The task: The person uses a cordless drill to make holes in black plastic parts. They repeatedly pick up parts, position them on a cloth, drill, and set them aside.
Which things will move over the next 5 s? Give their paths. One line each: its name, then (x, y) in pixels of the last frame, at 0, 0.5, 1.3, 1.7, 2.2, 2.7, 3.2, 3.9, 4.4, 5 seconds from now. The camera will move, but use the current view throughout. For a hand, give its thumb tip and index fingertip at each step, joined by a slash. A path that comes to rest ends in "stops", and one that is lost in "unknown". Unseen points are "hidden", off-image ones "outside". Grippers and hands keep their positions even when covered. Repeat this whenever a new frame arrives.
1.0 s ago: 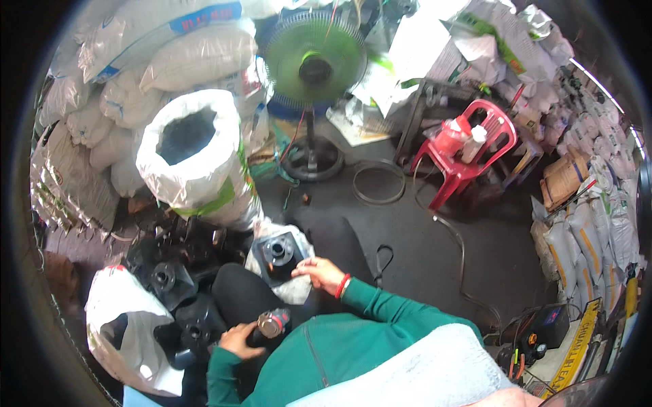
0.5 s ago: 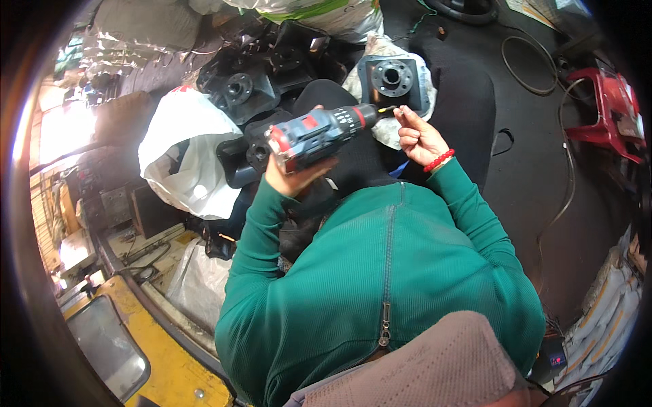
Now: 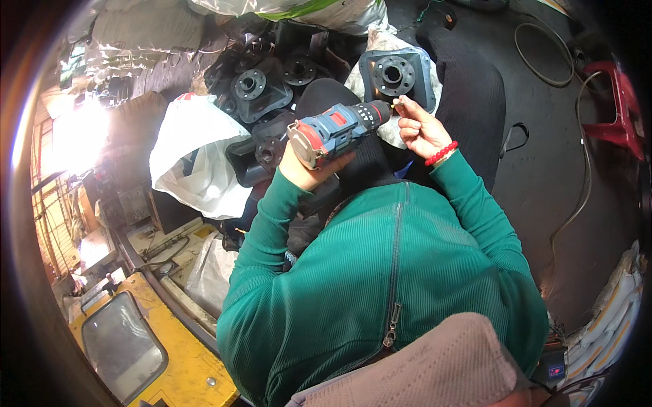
blue and red cordless drill: (334, 130) (343, 113) (376, 92) (372, 87) (377, 91) (371, 81) (373, 129) (354, 127) (360, 149) (350, 63)
left hand: (350, 161)/(337, 127) (350, 139)/(346, 108) (362, 107)/(361, 88) (363, 103)/(364, 81) (365, 103)/(373, 81) (369, 107)/(366, 88) (372, 157)/(379, 130) (359, 155)/(366, 132) (357, 167)/(367, 122) (352, 92)/(353, 70)
right hand: (409, 100)/(399, 99) (400, 92)/(392, 92) (396, 100)/(396, 101) (398, 96)/(395, 99) (391, 105)/(389, 112) (393, 102)/(392, 102) (427, 109)/(425, 86) (429, 105)/(416, 86) (420, 99)/(405, 90) (411, 58)/(404, 55)

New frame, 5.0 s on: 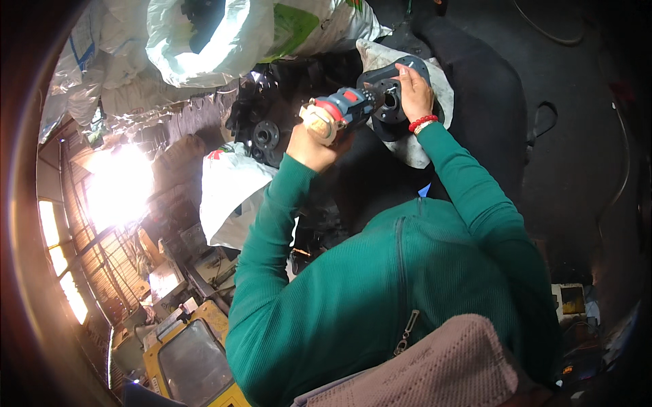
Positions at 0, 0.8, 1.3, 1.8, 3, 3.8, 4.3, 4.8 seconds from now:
blue and red cordless drill: (338, 110) (364, 110) (332, 114) (279, 294) hidden hidden hidden hidden
black plastic horn-shaped part: (393, 97) (394, 89) (391, 93) (405, 82) (294, 77) hidden hidden hidden
left hand: (348, 139)/(343, 115) (361, 128)/(359, 92) (346, 144)/(334, 125) (260, 326)/(268, 273) (409, 237)/(410, 233) (227, 294)/(206, 285) unknown
right hand: (406, 69)/(399, 66) (414, 81)/(410, 68) (403, 68)/(402, 63) (411, 56)/(417, 54) (293, 54)/(287, 40) (236, 193)/(213, 161) unknown

